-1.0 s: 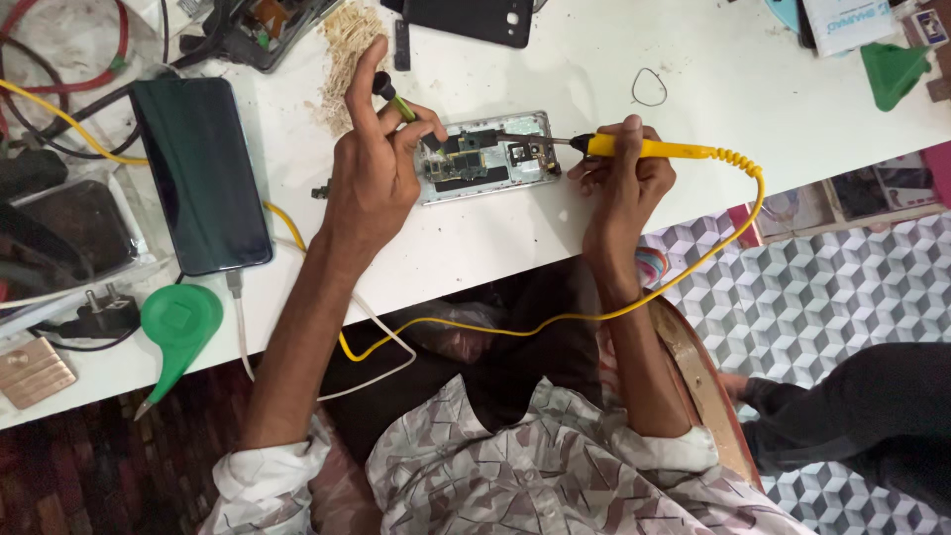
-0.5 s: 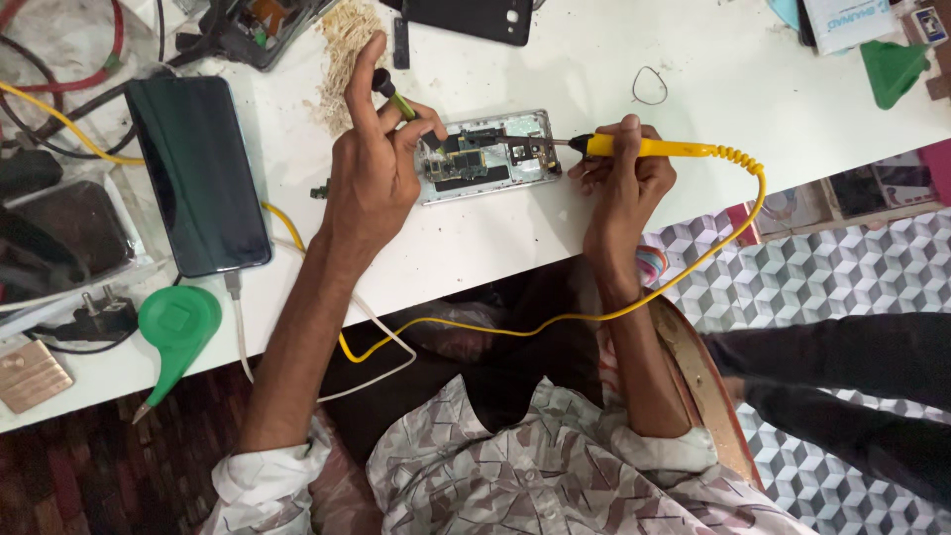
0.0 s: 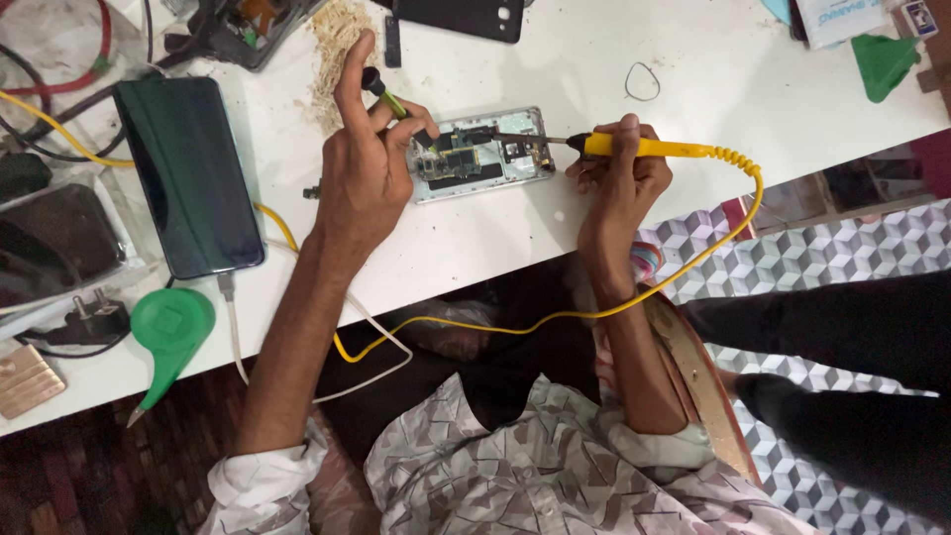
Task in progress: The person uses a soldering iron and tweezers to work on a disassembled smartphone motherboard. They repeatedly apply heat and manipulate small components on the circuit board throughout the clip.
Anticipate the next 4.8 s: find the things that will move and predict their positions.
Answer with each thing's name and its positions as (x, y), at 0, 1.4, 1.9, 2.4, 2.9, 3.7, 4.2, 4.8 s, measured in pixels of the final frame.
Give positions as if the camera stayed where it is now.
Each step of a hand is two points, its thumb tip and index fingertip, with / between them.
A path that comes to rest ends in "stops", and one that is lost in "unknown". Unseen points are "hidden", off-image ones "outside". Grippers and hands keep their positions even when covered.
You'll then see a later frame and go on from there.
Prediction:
yellow soldering iron: (606, 144) (620, 143) (634, 146) (636, 146) (635, 147) (630, 151) (630, 143) (615, 147)
small green and black screwdriver: (392, 104) (404, 98) (411, 99) (416, 99) (420, 98) (422, 103) (420, 104) (416, 97)
left hand: (396, 120)/(363, 51) (404, 122)/(367, 32) (409, 126)/(379, 23) (414, 124)/(383, 26) (420, 123)/(386, 28) (429, 127)/(396, 31) (420, 132)/(397, 37) (421, 125)/(383, 25)
right hand: (633, 119)/(599, 137) (651, 120)/(620, 135) (668, 122)/(629, 134) (672, 125)/(632, 139) (672, 127)/(633, 139) (664, 131)/(628, 141) (662, 127)/(627, 138) (640, 121)/(610, 136)

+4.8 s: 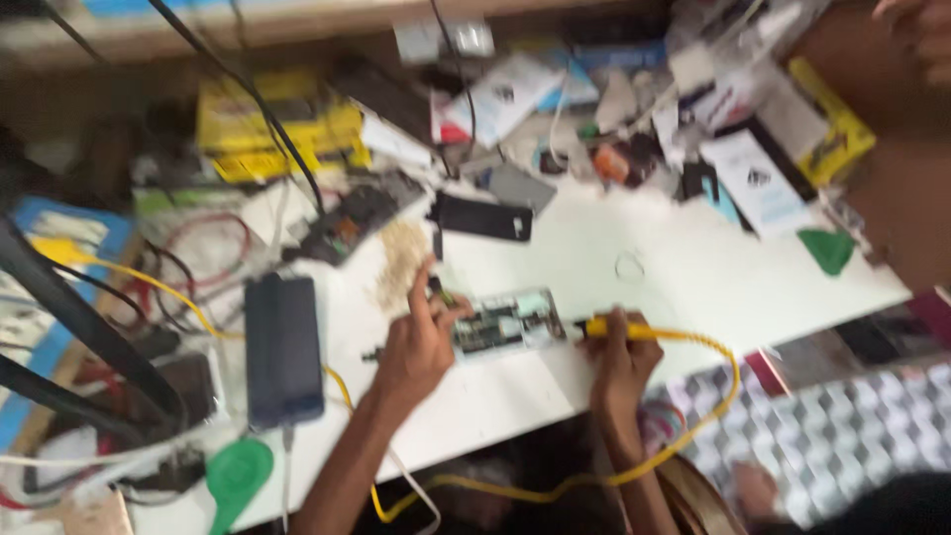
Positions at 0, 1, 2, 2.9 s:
yellow soldering iron: (600, 328) (605, 315) (591, 311) (596, 312)
right hand: (615, 309)/(596, 320) (620, 295)/(606, 316) (600, 293)/(589, 306) (609, 294)/(595, 308)

